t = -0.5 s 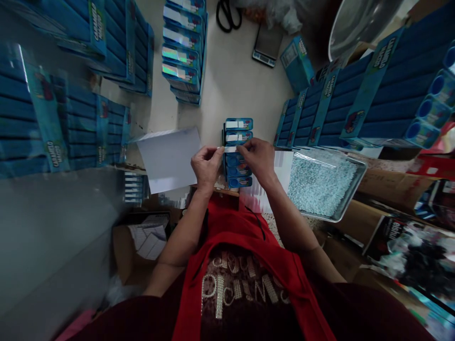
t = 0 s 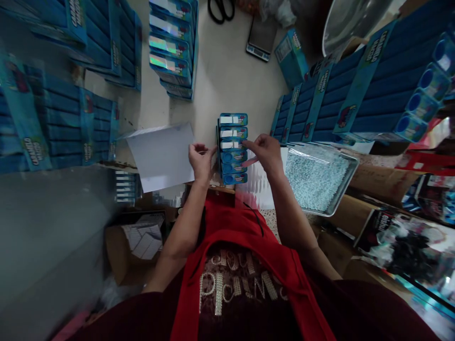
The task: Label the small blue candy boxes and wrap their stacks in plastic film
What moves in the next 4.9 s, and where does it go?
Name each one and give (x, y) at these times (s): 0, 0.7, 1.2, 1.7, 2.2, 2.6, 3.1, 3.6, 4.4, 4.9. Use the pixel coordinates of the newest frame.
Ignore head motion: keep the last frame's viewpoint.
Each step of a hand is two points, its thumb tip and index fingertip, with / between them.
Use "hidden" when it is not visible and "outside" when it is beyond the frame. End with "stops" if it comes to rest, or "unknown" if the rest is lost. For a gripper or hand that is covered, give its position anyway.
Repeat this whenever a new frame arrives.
holographic sticker sheet: (259, 184) (259, 184) (259, 184) (259, 184) (275, 173) (282, 177) (277, 181) (274, 184) (266, 186) (260, 180)
shiny label strip: (250, 162) (229, 169) (225, 159) stops
shiny label strip: hidden hidden hidden hidden hidden hidden hidden hidden (283, 166) (286, 177)
left hand: (216, 143)/(202, 147) (224, 167)/(216, 172) (218, 155)/(213, 161) (220, 153)/(210, 156) (268, 186)/(270, 182) (274, 155)/(273, 149) (275, 155)/(274, 157) (279, 157)/(278, 159) (279, 158)/(277, 162) (274, 153)/(273, 155)
right hand: (240, 138)/(255, 147) (237, 162)/(248, 154) (236, 155)/(244, 151) (234, 154)/(245, 148) (282, 166)/(288, 161) (283, 168)/(283, 162) (282, 163)/(279, 154) (283, 168)/(283, 163) (281, 166)/(281, 157) (288, 175)/(288, 177)

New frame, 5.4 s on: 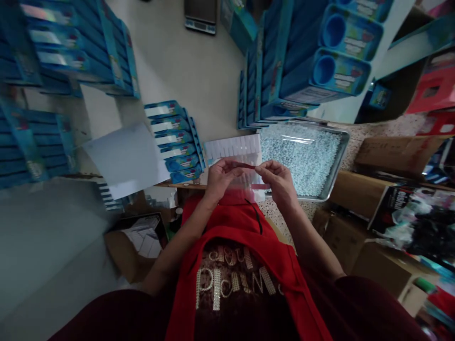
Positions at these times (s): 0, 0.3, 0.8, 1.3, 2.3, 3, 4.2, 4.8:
pack of blue candy boxes: (173, 142) (173, 142) (173, 142) (173, 142) (173, 142) (173, 142) (185, 146) outside
shiny label strip: (245, 167) (204, 180) (174, 166) (184, 163) (171, 165) (171, 165) hidden hidden
shiny label strip: (260, 187) (218, 199) (205, 189) (194, 181) (171, 182) (185, 176) hidden hidden
left hand: (246, 167)/(239, 165) (195, 180)/(195, 181) (164, 164)/(166, 168) (177, 158)/(175, 160) (165, 181)/(164, 186) (180, 173)/(174, 174) (150, 121)/(157, 117) unknown
right hand: (256, 167)/(261, 172) (210, 176)/(218, 178) (181, 162)/(188, 165) (185, 158)/(202, 159) (178, 176)/(195, 169) (183, 173)/(201, 165) unknown

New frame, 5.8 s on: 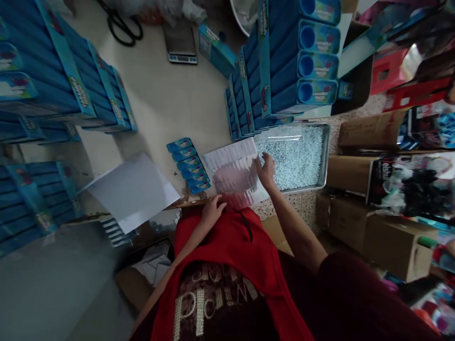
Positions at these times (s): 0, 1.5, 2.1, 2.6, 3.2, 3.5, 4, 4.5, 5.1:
holographic sticker sheet: (235, 174) (254, 184) (247, 183) (252, 177) (256, 176) (251, 171) (244, 169) stops
shiny label strip: hidden hidden hidden hidden hidden hidden (220, 167) (175, 150) (176, 146)
shiny label strip: hidden hidden hidden hidden hidden hidden (233, 178) (191, 165) (194, 157)
left hand: (224, 204)/(223, 197) (239, 166)/(235, 170) (235, 170)/(229, 172) (229, 165)/(228, 158) (226, 170)/(225, 161) (223, 161)/(220, 155) (200, 163)/(211, 167) (165, 151)/(166, 155) (167, 145)/(169, 151)
right hand: (257, 162)/(260, 157) (253, 168)/(251, 167) (268, 162)/(271, 165) (259, 156)/(256, 156) (237, 178)/(227, 172) (240, 181)/(240, 185) (224, 164)/(230, 166) (179, 143)/(185, 147) (183, 139)/(192, 137)

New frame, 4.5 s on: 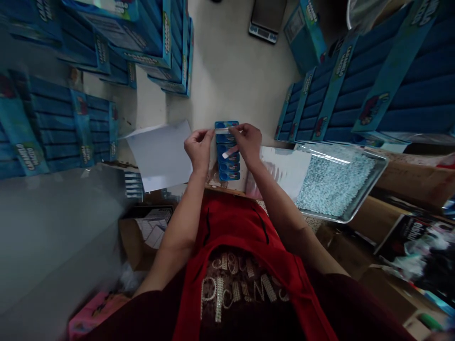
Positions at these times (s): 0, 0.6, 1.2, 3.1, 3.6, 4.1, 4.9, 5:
holographic sticker sheet: (280, 178) (280, 178) (280, 178) (276, 180) (278, 176) (276, 179) (270, 185) (270, 184)
shiny label strip: (230, 152) (232, 144) (230, 143) (222, 137) stops
left hand: (212, 129)/(211, 132) (215, 123)/(212, 130) (224, 142)/(221, 148) (265, 151)/(260, 154) (258, 149)/(257, 161) (261, 149)/(258, 159) (262, 150)/(256, 164) (263, 150)/(256, 164)
right hand: (229, 125)/(231, 132) (230, 122)/(239, 123) (227, 115)/(240, 121) (275, 155)/(269, 150) (265, 173)/(258, 161) (271, 161)/(270, 157) (270, 159)/(268, 161) (270, 159)/(268, 162)

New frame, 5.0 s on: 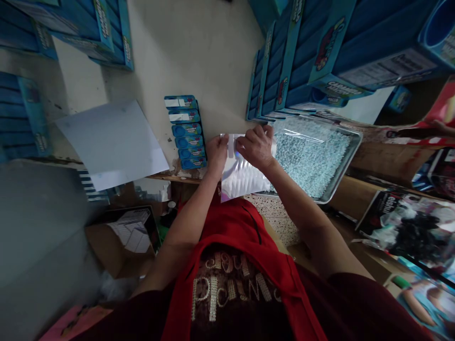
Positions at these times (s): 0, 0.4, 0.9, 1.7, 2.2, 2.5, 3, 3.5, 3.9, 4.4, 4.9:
holographic sticker sheet: (245, 170) (246, 167) (253, 168) (248, 157) (249, 159) (249, 159) (249, 159) (249, 159) (248, 159) (246, 173) (243, 180)
shiny label strip: hidden hidden (251, 142) (270, 155) (231, 159) (184, 143) (174, 130) (180, 131) stops
left hand: (230, 131)/(225, 147) (233, 134)/(231, 146) (232, 138)/(231, 149) (239, 133)/(235, 131) (228, 156)/(222, 160) (181, 139)/(179, 146) (171, 129)/(169, 133) (178, 128)/(171, 135) (216, 156)/(216, 152) (240, 149)/(236, 147) (237, 152)/(235, 150)
right hand: (240, 140)/(239, 145) (240, 139)/(241, 145) (251, 137)/(249, 139) (273, 144)/(272, 140) (240, 158)/(249, 148) (198, 134)/(210, 129) (191, 125)/(193, 117) (188, 121)/(203, 122) (246, 136)/(241, 127) (247, 146)/(241, 138) (239, 149)/(240, 152)

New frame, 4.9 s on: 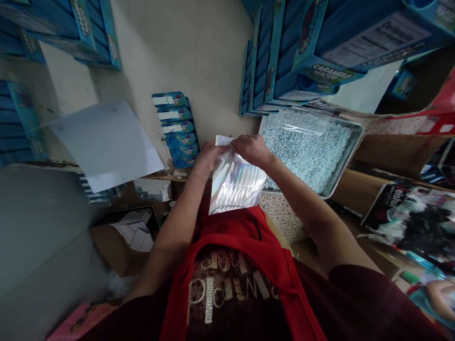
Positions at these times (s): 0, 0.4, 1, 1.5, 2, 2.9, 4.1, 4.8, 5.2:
holographic sticker sheet: (237, 177) (235, 177) (239, 170) (245, 157) stops
shiny label strip: hidden hidden (242, 140) (238, 143) (233, 150) (225, 150) (226, 154) (221, 156) (216, 166)
left hand: (230, 148)/(229, 146) (230, 148)/(226, 147) (227, 146)/(226, 149) (240, 145)/(233, 139) (233, 152)/(229, 154) (228, 152)/(224, 154) (229, 154)/(223, 159) (222, 158)/(220, 161) (219, 167)/(213, 145)
right hand: (233, 145)/(234, 148) (231, 144)/(232, 145) (247, 140)/(244, 139) (244, 143)/(242, 144) (242, 148)/(239, 147) (229, 150)/(225, 150) (233, 153)/(229, 154) (227, 156)/(225, 157) (227, 164)/(227, 167)

